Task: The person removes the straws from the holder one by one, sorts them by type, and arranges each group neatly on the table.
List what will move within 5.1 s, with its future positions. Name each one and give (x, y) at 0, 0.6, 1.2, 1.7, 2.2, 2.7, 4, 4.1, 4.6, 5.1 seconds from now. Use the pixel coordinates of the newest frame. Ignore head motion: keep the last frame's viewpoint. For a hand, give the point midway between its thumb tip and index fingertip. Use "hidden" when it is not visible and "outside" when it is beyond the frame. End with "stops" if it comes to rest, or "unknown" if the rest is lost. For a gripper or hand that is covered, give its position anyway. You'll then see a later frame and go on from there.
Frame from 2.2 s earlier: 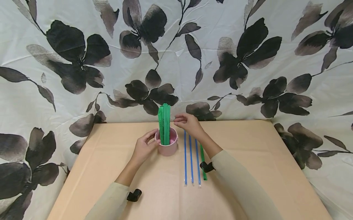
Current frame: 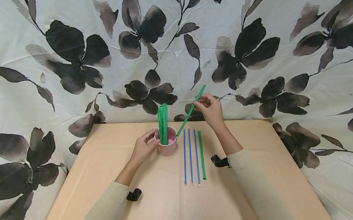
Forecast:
green wrapped straw: (191, 111) (206, 118) (211, 139) (209, 151) (209, 155) stops
right hand: (194, 100) (208, 106) (211, 125) (208, 136) (206, 142) (206, 142) (177, 122) (174, 121) (164, 117) (164, 117)

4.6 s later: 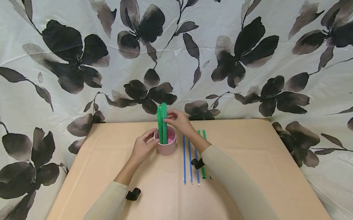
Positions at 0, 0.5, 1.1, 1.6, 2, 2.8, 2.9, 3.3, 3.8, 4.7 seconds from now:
green wrapped straw: (165, 124) (168, 123) (170, 122) (176, 117) (183, 109) (202, 127) (204, 130) (211, 141) (213, 146) (214, 155)
right hand: (163, 117) (164, 117) (168, 115) (174, 105) (184, 95) (205, 111) (207, 114) (212, 125) (212, 132) (211, 142)

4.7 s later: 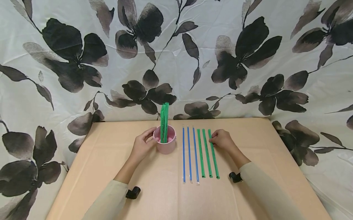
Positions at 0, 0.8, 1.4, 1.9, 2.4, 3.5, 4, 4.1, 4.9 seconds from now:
green wrapped straw: (213, 153) (213, 156) (212, 161) stops
green wrapped straw: hidden hidden hidden hidden (165, 126) (175, 118) (187, 110) (190, 109) (213, 128)
right hand: (210, 141) (211, 142) (191, 128) (171, 119) (164, 118) (176, 106) (190, 98) (193, 98) (216, 113)

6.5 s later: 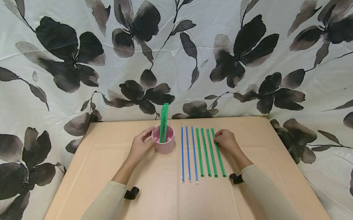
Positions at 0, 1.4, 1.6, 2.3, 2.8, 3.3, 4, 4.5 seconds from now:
green wrapped straw: hidden hidden hidden hidden (165, 123) (165, 123) (170, 117) (178, 108)
right hand: (215, 139) (211, 134) (204, 129) (171, 119) (164, 115) (163, 116) (170, 109) (179, 96)

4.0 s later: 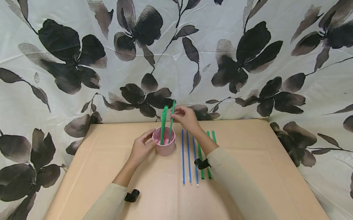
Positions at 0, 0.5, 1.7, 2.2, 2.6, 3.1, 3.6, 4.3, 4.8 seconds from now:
green wrapped straw: (172, 122) (178, 114) (219, 139) (225, 143) (225, 148) (225, 151) (225, 153) (224, 161) (224, 162)
right hand: (171, 113) (181, 101) (218, 122) (222, 129) (220, 136) (220, 139) (221, 139) (222, 145) (222, 139)

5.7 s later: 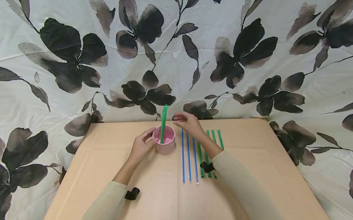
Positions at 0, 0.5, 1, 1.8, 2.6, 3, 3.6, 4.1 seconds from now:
green wrapped straw: hidden (163, 124) (166, 124) (174, 122) (199, 116) (214, 122) (232, 140) (234, 162)
left hand: (155, 134) (155, 134) (155, 135) (153, 139) (153, 138) (153, 137) (153, 140) (150, 143)
right hand: (173, 119) (164, 117) (165, 117) (175, 110) (201, 103) (216, 109) (232, 125) (233, 145)

